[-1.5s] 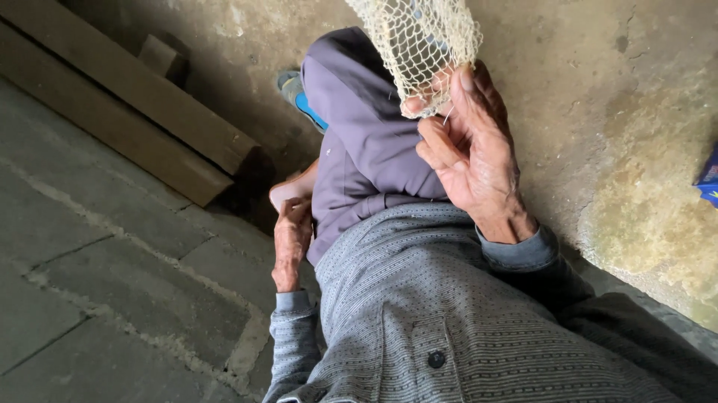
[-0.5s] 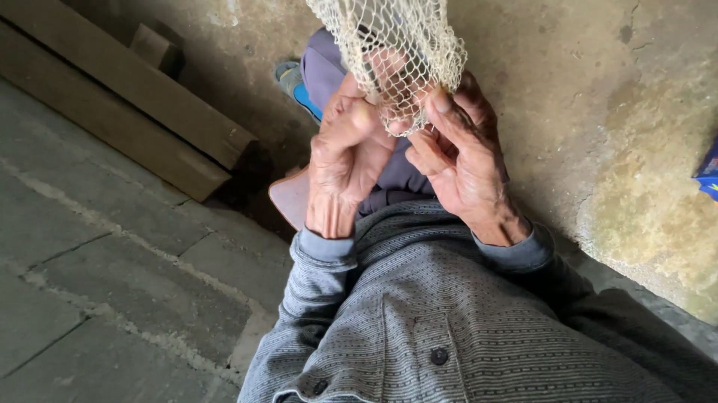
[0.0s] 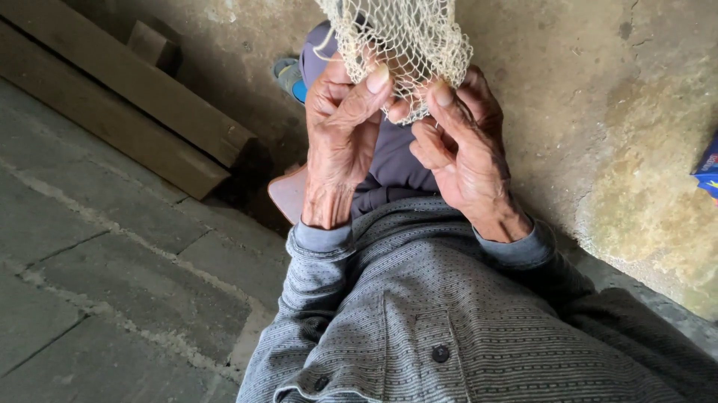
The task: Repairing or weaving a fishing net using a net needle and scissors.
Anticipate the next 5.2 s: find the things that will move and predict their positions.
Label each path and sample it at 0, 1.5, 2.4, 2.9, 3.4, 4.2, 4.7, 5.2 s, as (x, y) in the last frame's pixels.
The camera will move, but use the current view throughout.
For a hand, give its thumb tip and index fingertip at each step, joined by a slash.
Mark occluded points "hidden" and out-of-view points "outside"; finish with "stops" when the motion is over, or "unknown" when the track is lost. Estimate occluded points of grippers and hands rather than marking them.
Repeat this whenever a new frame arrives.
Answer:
cream mesh fishing net: (398, 50) (397, 57) (419, 58) (405, 59) (428, 58) (422, 58) (411, 62) (397, 60)
left hand: (385, 78)/(383, 64) (369, 87)/(363, 64) (406, 128)/(396, 114) (385, 128)/(384, 110) (369, 137)/(361, 121) (390, 115)/(386, 103) (375, 121)/(373, 110) (359, 123)/(357, 121)
right hand: (433, 95)/(437, 97) (437, 102)/(437, 100) (445, 98)/(463, 113) (432, 106)/(439, 111) (451, 85)/(473, 109) (444, 96)/(465, 115) (433, 98)/(445, 116) (420, 103)/(430, 114)

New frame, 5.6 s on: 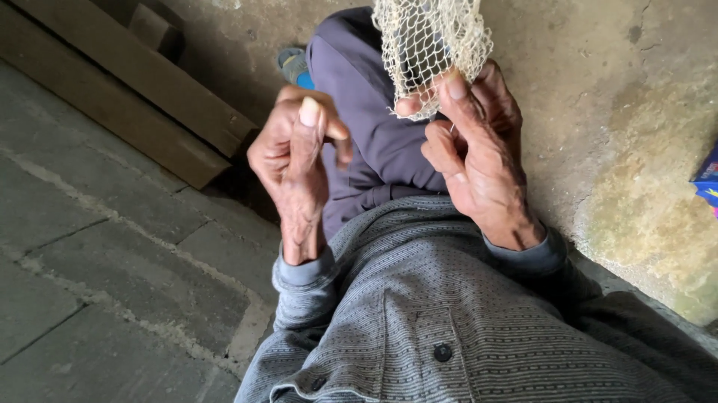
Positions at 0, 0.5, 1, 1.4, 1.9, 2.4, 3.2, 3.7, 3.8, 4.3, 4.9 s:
cream mesh fishing net: (431, 50) (434, 48) (440, 46) (424, 52) (419, 50) (422, 50) (446, 56) stops
left hand: (316, 113)/(338, 124) (386, 142)/(378, 129) (354, 86)/(383, 89) (395, 95)/(400, 86) (387, 97)/(392, 79) (386, 92)/(392, 86) (375, 115)/(370, 108) (393, 113)/(389, 113) (393, 113)/(391, 113) (361, 108)/(369, 137) (377, 108)/(384, 94)
right hand: (457, 92)/(464, 111) (459, 93)/(469, 108) (469, 95)/(465, 106) (459, 106)/(459, 104) (463, 103)/(466, 101) (461, 102)/(462, 93) (460, 100)/(473, 115) (474, 100)/(470, 102) (475, 98)/(471, 103) (482, 95)/(468, 98) (478, 89)/(474, 103)

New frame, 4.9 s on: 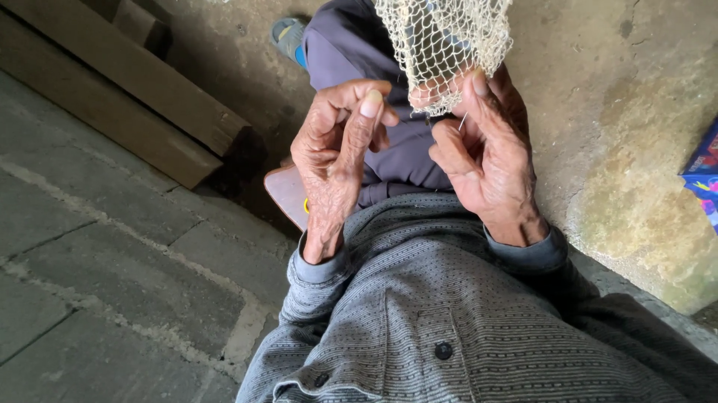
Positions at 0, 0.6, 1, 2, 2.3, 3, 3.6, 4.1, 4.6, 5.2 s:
cream mesh fishing net: (444, 49) (441, 47) (446, 42) (463, 14) (462, 19) (463, 13) outside outside outside outside
wooden net needle with white twine: hidden hidden hidden (428, 133) (427, 134) (368, 155) (286, 172) (349, 242) (366, 233) (290, 160)
left hand: (374, 106)/(380, 91) (356, 111)/(364, 108) (374, 208)/(421, 139) (413, 167)/(425, 155) (416, 165)/(427, 150) (345, 156)/(334, 141) (257, 177)/(259, 179) (326, 203)/(318, 159) (363, 227)/(378, 211) (282, 150)/(288, 134)
right hand: (477, 86)/(472, 100) (468, 81)/(466, 97) (471, 78)/(472, 85) (483, 46)/(491, 68) (483, 45)/(488, 65) (488, 44)/(496, 69) (494, 42)/(497, 50) (490, 42)/(506, 40) (489, 51)/(501, 48) (492, 59)/(517, 46)

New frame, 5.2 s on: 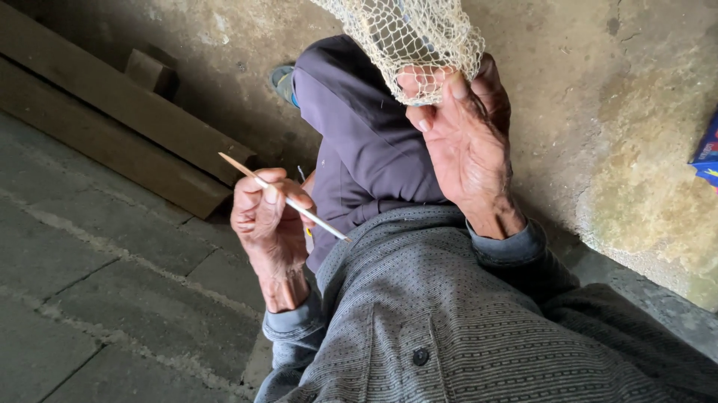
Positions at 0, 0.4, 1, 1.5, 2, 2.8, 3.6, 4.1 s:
cream mesh fishing net: (417, 43) (413, 47) (414, 59) (422, 69) (424, 75) (421, 77) stops
wooden net needle with white twine: (283, 197) (306, 209) (370, 227) (378, 213) (376, 216) (369, 231) (301, 236) (349, 163)
left hand: (275, 189)/(279, 174) (289, 231)/(289, 219) (380, 258)/(387, 223) (395, 224)/(388, 206) (388, 227)/(385, 206) (381, 247)/(378, 225) (339, 227)/(322, 238) (367, 167)/(351, 130)
right hand: (455, 94)/(473, 83) (446, 86)/(462, 91) (443, 104)/(460, 106) (449, 107)/(469, 95) (451, 107)/(464, 107) (448, 111)/(464, 110) (452, 114)/(466, 118) (458, 113)/(470, 114)

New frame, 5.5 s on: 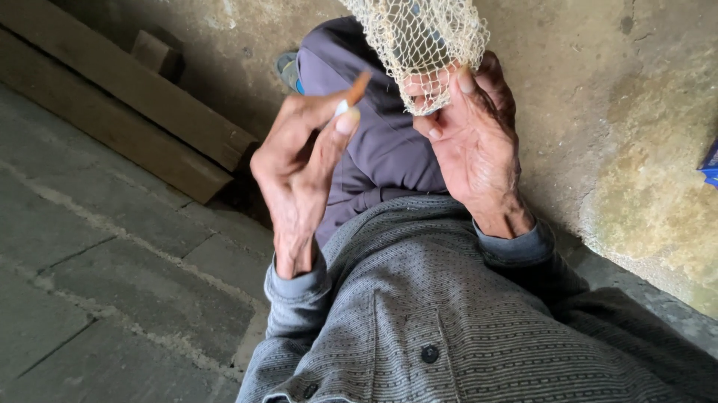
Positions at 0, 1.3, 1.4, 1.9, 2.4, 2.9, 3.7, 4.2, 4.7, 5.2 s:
cream mesh fishing net: (424, 47) (407, 52) (411, 54) (408, 52) (404, 53) (401, 55) (397, 62) (395, 62) (395, 57) (399, 64)
wooden net needle with white twine: (334, 121) (347, 87) (345, 83) (299, 124) (313, 139) (340, 147) (339, 149) (347, 150) (363, 135) (362, 135)
left hand: (356, 118)/(357, 97) (375, 87)/(383, 71) (352, 70)/(377, 82) (317, 120)/(312, 101) (334, 138)/(329, 121) (358, 143)/(357, 123) (361, 143)/(359, 123) (368, 140)/(356, 134) (378, 132)/(366, 121) (373, 134)/(357, 119)
right hand: (463, 86)/(471, 82) (438, 82)/(459, 89) (441, 85)/(455, 90) (441, 83)/(460, 86) (431, 82)/(447, 88) (425, 90)/(451, 79) (422, 92)/(447, 92) (413, 91)/(430, 86) (402, 107)/(425, 88) (405, 104)/(430, 91)

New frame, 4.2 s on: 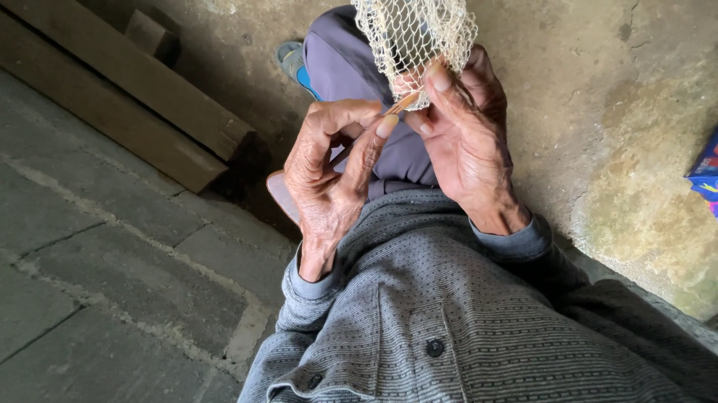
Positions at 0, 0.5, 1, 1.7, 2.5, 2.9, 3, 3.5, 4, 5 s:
wooden net needle with white twine: (365, 132) (384, 116) (381, 117) (383, 120) (386, 119) (390, 114) (383, 125) (377, 158) (323, 209) (328, 154)
left hand: (387, 123)/(375, 115) (399, 114)/(388, 101) (392, 117)/(377, 100) (397, 121)/(379, 108) (401, 122)/(385, 107) (404, 121)/(389, 96) (415, 121)/(392, 79) (374, 165)/(375, 152) (306, 231)/(260, 226) (291, 136)/(300, 132)
right hand: (431, 77)/(449, 71) (419, 93)/(444, 73) (422, 89)/(449, 76) (424, 92)/(445, 75) (427, 92)/(448, 75) (409, 104)/(433, 74) (409, 111)/(436, 73) (405, 101)/(446, 69) (422, 96)/(447, 45) (425, 100)/(448, 52)

